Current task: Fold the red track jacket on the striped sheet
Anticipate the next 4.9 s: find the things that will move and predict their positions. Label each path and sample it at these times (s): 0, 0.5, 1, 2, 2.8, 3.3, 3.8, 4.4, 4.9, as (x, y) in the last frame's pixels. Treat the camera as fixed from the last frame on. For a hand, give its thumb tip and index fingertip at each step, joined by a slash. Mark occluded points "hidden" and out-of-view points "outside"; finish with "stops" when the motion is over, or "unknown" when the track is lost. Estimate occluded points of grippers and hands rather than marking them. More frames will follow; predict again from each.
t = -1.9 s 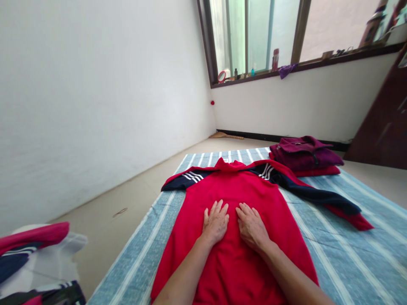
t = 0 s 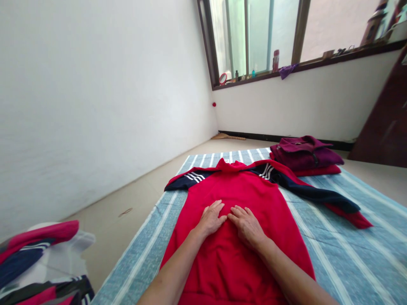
left hand: (225, 216)/(225, 205) (200, 212)/(197, 204) (193, 209)/(194, 214) (186, 210)/(181, 212) unknown

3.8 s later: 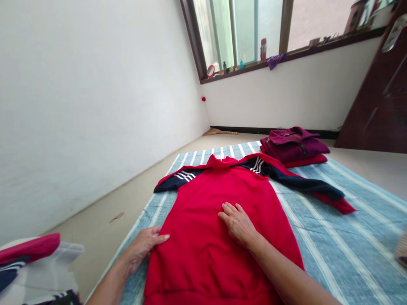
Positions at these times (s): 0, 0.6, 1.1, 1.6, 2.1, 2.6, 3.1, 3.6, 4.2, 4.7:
left hand: (172, 236)/(171, 235) (168, 249)/(173, 241) (168, 241)/(161, 240) (216, 211)/(220, 211) (222, 209)/(225, 204) (222, 209)/(224, 203) (223, 211)/(225, 203) (225, 212)/(225, 202) stops
right hand: (227, 219)/(218, 217) (227, 220)/(218, 217) (226, 219)/(218, 217) (228, 217)/(220, 214) (237, 208)/(235, 211) (230, 209)/(230, 209) (228, 207)/(229, 207) (232, 208)/(228, 207) (230, 207)/(229, 206) (247, 200)/(245, 201)

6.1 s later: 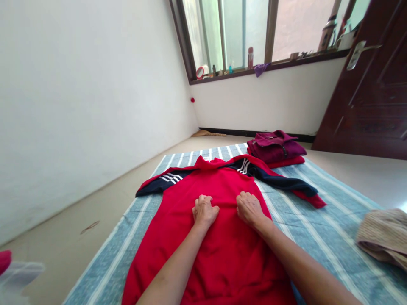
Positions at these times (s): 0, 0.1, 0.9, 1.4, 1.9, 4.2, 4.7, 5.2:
left hand: (214, 207)/(212, 200) (214, 206)/(212, 201) (216, 208)/(217, 201) (214, 212)/(219, 199) (225, 210)/(221, 198) stops
right hand: (240, 205)/(239, 204) (240, 205)/(239, 204) (240, 206)/(238, 206) (240, 205)/(238, 206) (246, 189)/(246, 191) unknown

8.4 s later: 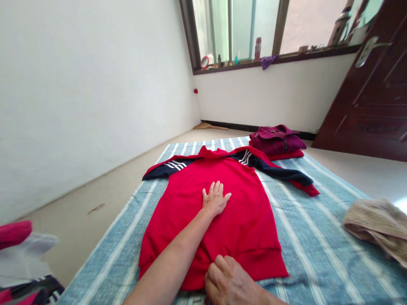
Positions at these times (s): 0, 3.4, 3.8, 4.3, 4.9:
left hand: (230, 193)/(223, 184) (235, 207)/(222, 195) stops
right hand: (202, 288)/(211, 290) (198, 276)/(210, 286) (236, 264)/(234, 270) (273, 228)/(273, 222) (273, 232)/(279, 239)

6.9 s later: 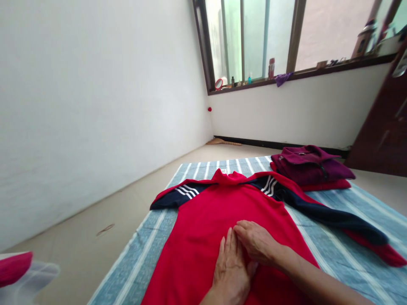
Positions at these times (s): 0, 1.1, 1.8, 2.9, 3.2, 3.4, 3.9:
right hand: (243, 236)/(237, 238) (219, 203)/(223, 192) stops

